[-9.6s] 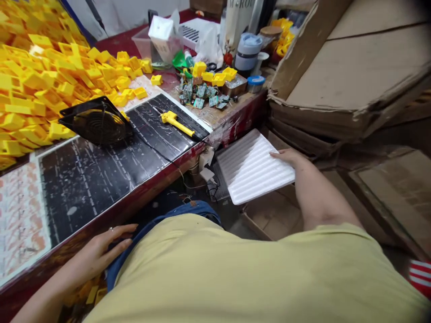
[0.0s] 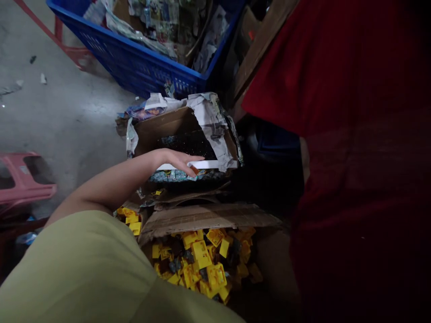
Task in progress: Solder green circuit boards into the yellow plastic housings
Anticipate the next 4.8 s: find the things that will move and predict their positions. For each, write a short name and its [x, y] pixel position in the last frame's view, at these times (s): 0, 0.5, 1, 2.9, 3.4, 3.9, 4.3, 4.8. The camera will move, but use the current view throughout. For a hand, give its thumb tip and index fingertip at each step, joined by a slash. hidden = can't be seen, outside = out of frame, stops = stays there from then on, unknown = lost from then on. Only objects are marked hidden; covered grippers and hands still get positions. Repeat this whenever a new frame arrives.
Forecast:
foam tray of green circuit boards: [189, 170] [196, 166] [190, 171] hidden hidden hidden hidden hidden
left hand: [191, 176]/[202, 159] [191, 170]/[195, 162] [184, 157]/[185, 147] unknown

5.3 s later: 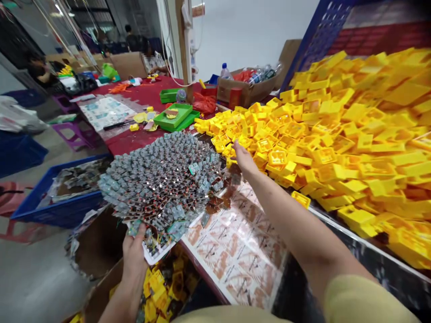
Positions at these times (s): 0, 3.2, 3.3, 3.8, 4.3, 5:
foam tray of green circuit boards: [162, 187] [192, 169] stops
left hand: [148, 223]/[143, 226] [354, 203]/[355, 194] [402, 231]/[414, 227] outside [406, 319]/[405, 309] outside
right hand: [221, 152]/[224, 150] [393, 243]/[380, 204] outside unknown

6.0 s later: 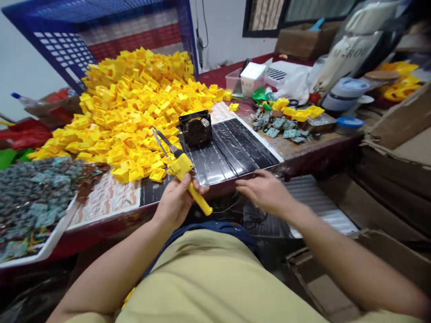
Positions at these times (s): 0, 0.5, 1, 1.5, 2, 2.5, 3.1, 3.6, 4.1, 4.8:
yellow soldering iron: [187, 178] [123, 204] [148, 203] [152, 190] [167, 168] [218, 163] [183, 154] [180, 162] [177, 164] [172, 166]
small black fan: [196, 129] [196, 129] [196, 129] [196, 129] [187, 131] stops
yellow plastic housing: [158, 175] [158, 175] [158, 175] [158, 175] [158, 175] [158, 175] [155, 179] [146, 185] stops
yellow plastic housing: [175, 169] [175, 169] [175, 169] [175, 169] [175, 169] [175, 169] [175, 169] [175, 169] [177, 176] [170, 185]
yellow plastic housing: hidden hidden hidden hidden hidden hidden hidden [134, 180] [137, 185] [142, 194]
left hand: [195, 171]/[194, 176] [124, 204]/[133, 200] [148, 201]/[158, 197] [150, 188]/[162, 188] [168, 161]/[175, 161] [224, 153]/[232, 154] [158, 185]/[157, 183] [133, 184]/[137, 173] [155, 200]/[154, 181] [142, 182]/[140, 179]
right hand: [239, 187]/[235, 187] [319, 165]/[317, 163] [243, 217]/[246, 211] [201, 117]/[203, 114] [190, 154]/[190, 152] [214, 173]/[226, 145] [178, 168]/[179, 162] [174, 180]/[170, 172] [172, 184]/[170, 172] [166, 194]/[160, 176]

